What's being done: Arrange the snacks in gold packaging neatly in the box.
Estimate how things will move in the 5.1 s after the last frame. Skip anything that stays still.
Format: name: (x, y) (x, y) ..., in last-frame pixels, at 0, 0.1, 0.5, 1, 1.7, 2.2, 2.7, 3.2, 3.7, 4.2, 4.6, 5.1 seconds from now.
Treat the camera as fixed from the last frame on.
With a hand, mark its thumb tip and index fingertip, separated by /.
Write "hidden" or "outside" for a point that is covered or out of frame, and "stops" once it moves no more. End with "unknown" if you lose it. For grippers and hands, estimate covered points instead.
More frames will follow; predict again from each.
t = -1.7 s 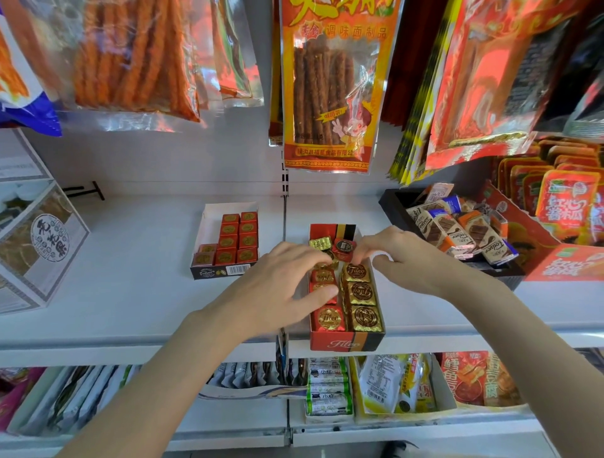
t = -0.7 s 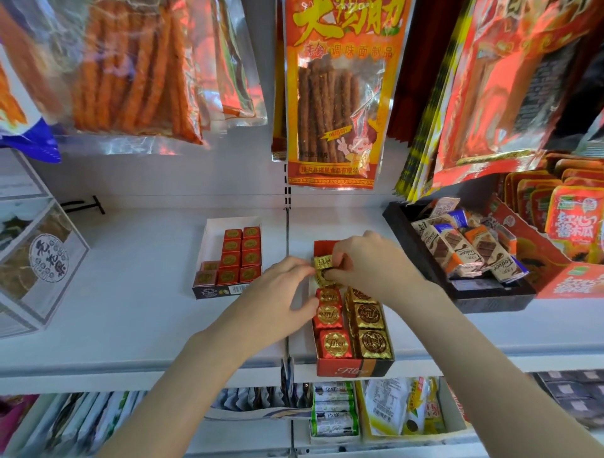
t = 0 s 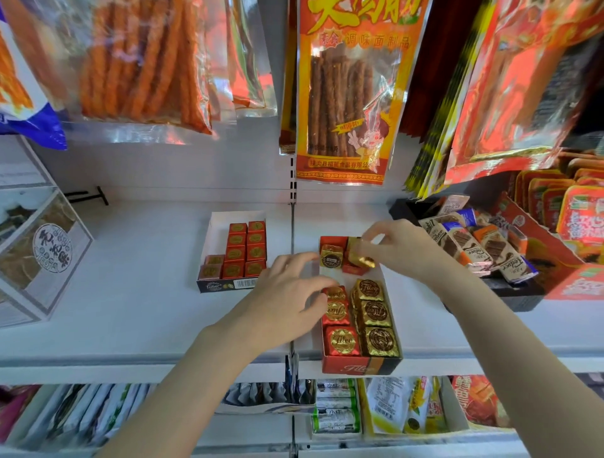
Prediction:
gold-wrapped square chocolate: (361, 253) (363, 254) (363, 273) (361, 276) (361, 276) (361, 276) (359, 256) hidden hidden hidden (374, 274) (374, 274)
gold-wrapped square chocolate: (331, 257) (331, 257) (331, 257) (331, 257) (332, 256) (356, 250) (365, 269) (368, 275) (373, 282) (379, 291) stops
red and gold square chocolate: (355, 260) (355, 260) (355, 260) (355, 260) hidden hidden hidden hidden hidden hidden (379, 258) (355, 255)
left hand: (328, 289)/(344, 273) (329, 288)/(346, 278) (331, 285)/(340, 276) (327, 286)/(340, 278) (322, 288)/(340, 279) (322, 289)/(337, 280) (326, 288)/(336, 266) (324, 288)/(331, 258) (323, 287)/(329, 259) (323, 288)/(330, 258) (327, 288)/(333, 258) (330, 287)/(338, 260)
right hand: (351, 242)/(358, 244) (345, 257)/(364, 247) (352, 269)/(358, 272) (367, 268)/(358, 275) (330, 253)/(325, 240) (351, 247)/(353, 232) (357, 236)/(346, 241) (359, 245)/(342, 246) (363, 249)/(341, 244) (373, 260)/(352, 253) (381, 257)/(359, 251) (355, 268)/(350, 251)

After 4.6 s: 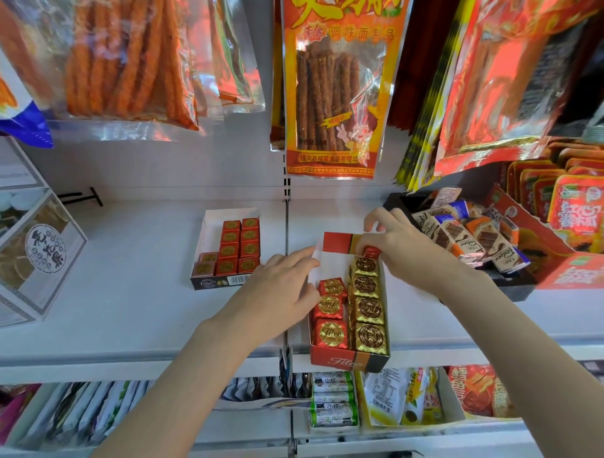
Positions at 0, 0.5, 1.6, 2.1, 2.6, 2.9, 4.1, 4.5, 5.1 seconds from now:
red and gold square chocolate: (372, 252) (346, 249) (330, 283) (331, 284) (331, 283) (303, 244) (313, 260) (330, 278) (329, 284)
left hand: (319, 282)/(326, 252) (323, 281)/(330, 254) (331, 282)/(336, 256) (337, 283)/(341, 256) (333, 287)/(337, 264) (303, 242)/(300, 226) (313, 257)/(312, 244) (315, 268)/(322, 257) (332, 297)/(330, 252)
right hand: (374, 251)/(352, 246) (347, 262)/(341, 245) (340, 283)/(327, 266) (362, 269)/(348, 251) (344, 272)/(336, 275) (336, 292)/(329, 287) (351, 270)/(329, 261) (327, 279)/(331, 264) (342, 306)/(338, 293)

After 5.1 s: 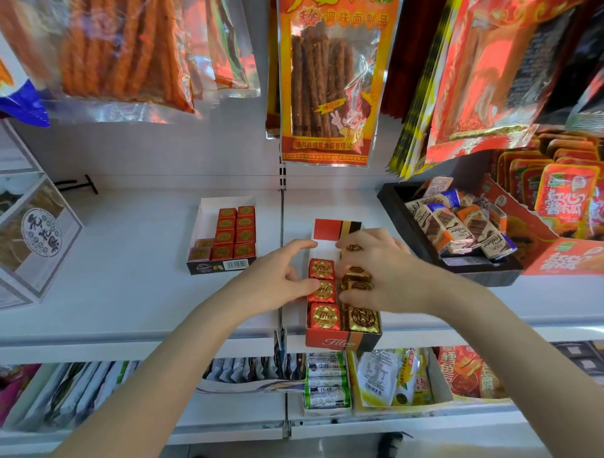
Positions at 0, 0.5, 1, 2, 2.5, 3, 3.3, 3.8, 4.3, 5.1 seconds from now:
left hand: (325, 280)/(324, 237) (322, 278)/(326, 251) (342, 290)/(346, 296) (343, 282)/(348, 280) (331, 248)/(338, 252) (343, 264)/(344, 259) (323, 234)/(337, 234) (335, 320)/(351, 297) (333, 329)/(352, 298) (337, 338)/(333, 261)
right hand: (335, 288)/(332, 277) (338, 282)/(328, 282) (373, 267)/(354, 267) (403, 258)/(350, 256) (405, 241)/(356, 233) (396, 243)/(354, 240) (389, 239)/(354, 237) (356, 297)/(341, 266) (358, 302)/(347, 271) (370, 266)/(350, 245)

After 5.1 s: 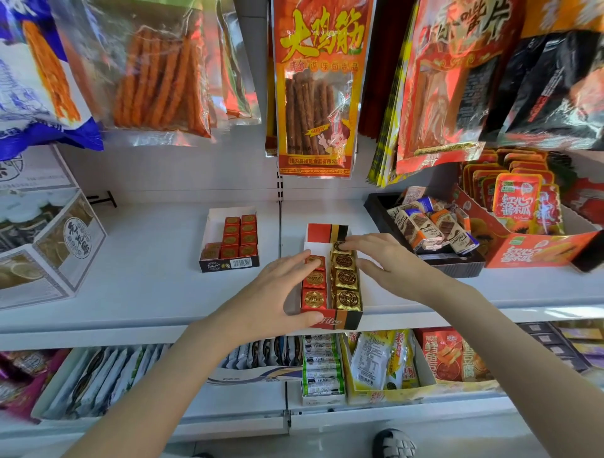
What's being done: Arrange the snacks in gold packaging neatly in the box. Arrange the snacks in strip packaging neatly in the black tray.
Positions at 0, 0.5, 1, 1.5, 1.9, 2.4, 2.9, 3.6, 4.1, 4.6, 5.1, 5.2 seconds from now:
red and black chocolate box: (329, 278) (329, 278) (329, 278) (324, 268) (304, 235) stops
gold-wrapped square chocolate: (343, 248) (343, 248) (343, 248) (332, 238) (313, 212) hidden hidden (310, 210) stops
gold-wrapped square chocolate: (343, 262) (343, 262) (343, 262) (335, 251) (314, 221) hidden hidden (311, 218) stops
red and gold square chocolate: (315, 263) (315, 263) (315, 263) (308, 253) (291, 222) stops
left hand: (327, 315)/(323, 255) (343, 296)/(338, 251) (347, 296)/(331, 243) (321, 307)/(305, 244) (296, 260)/(280, 222) (290, 255)/(287, 219) (288, 257)/(289, 227) (259, 249)/(260, 220) (240, 260)/(216, 215) (241, 250)/(217, 207) (389, 264)/(392, 226) (409, 267)/(411, 231)
right hand: (354, 259)/(338, 243) (349, 257)/(336, 245) (354, 266)/(354, 233) (338, 307)/(346, 240) (315, 261)/(326, 216) (302, 229)/(296, 202) (297, 218)/(283, 213) (297, 232)/(307, 205) (298, 259)/(309, 205) (319, 257)/(325, 204) (485, 257)/(485, 243) (475, 265)/(479, 240)

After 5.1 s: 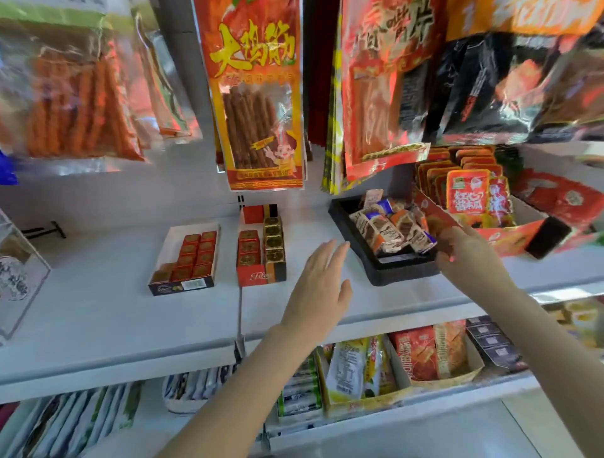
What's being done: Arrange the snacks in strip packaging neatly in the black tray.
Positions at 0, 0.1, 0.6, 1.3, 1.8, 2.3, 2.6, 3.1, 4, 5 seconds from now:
black plastic tray: (389, 242) (388, 243) (371, 248) (347, 267) stops
orange-tipped chocolate bar: (406, 225) (406, 224) (388, 232) (408, 235) (410, 239) (413, 243) stops
orange-tipped chocolate bar: (398, 258) (397, 258) (379, 265) (357, 288) (357, 288) (346, 287) (348, 287) (348, 288) stops
bunch of chocolate bars: (379, 232) (378, 231) (359, 236) (339, 256) (331, 240) (329, 241) (330, 241) (331, 241) (332, 243) (327, 240)
left hand: (347, 273)/(347, 234) (368, 274)/(368, 236) (359, 283)/(362, 261) (361, 279)/(359, 238) (337, 243)/(337, 222) (328, 247)/(332, 224) (330, 244)/(333, 221) (331, 241)/(331, 219) (333, 240)/(333, 222) (325, 237)/(327, 219)
right hand: (442, 255)/(442, 241) (434, 264)/(436, 238) (400, 272)/(394, 234) (407, 247)/(416, 233) (391, 236)/(383, 233) (333, 287)/(340, 292) (337, 291)/(342, 299) (346, 292)/(340, 279) (328, 311)/(336, 284) (342, 289)/(342, 291)

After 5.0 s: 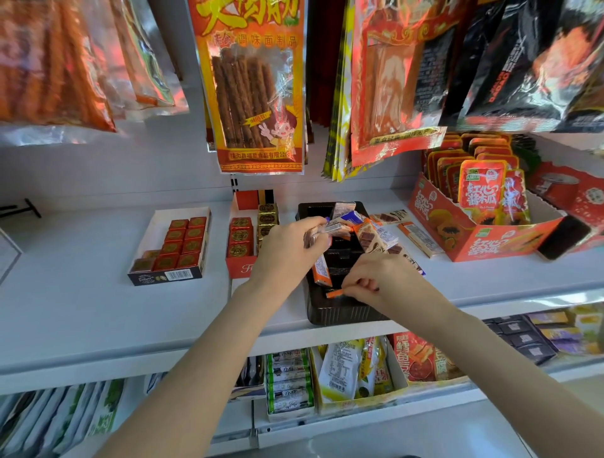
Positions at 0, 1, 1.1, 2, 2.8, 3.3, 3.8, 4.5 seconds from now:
bunch of chocolate bars: (327, 231) (310, 233) (309, 236) (311, 244) (317, 248) (321, 241) (331, 240) (323, 244)
orange-tipped chocolate bar: (321, 269) (332, 254) (334, 255) (354, 254) (369, 241) (385, 229) (374, 226) (373, 228)
left hand: (324, 229)/(327, 209) (303, 226)/(305, 213) (299, 231)/(303, 218) (305, 241)/(307, 221) (323, 251)/(316, 227) (312, 237)/(317, 220) (319, 239)/(327, 215) (330, 266)/(328, 253)
right hand: (341, 287)/(341, 289) (335, 259)/(336, 247) (345, 260)/(343, 253) (348, 231)/(345, 220) (363, 265)/(385, 247) (385, 223)/(388, 213) (371, 235)/(379, 233) (379, 237)/(379, 221)

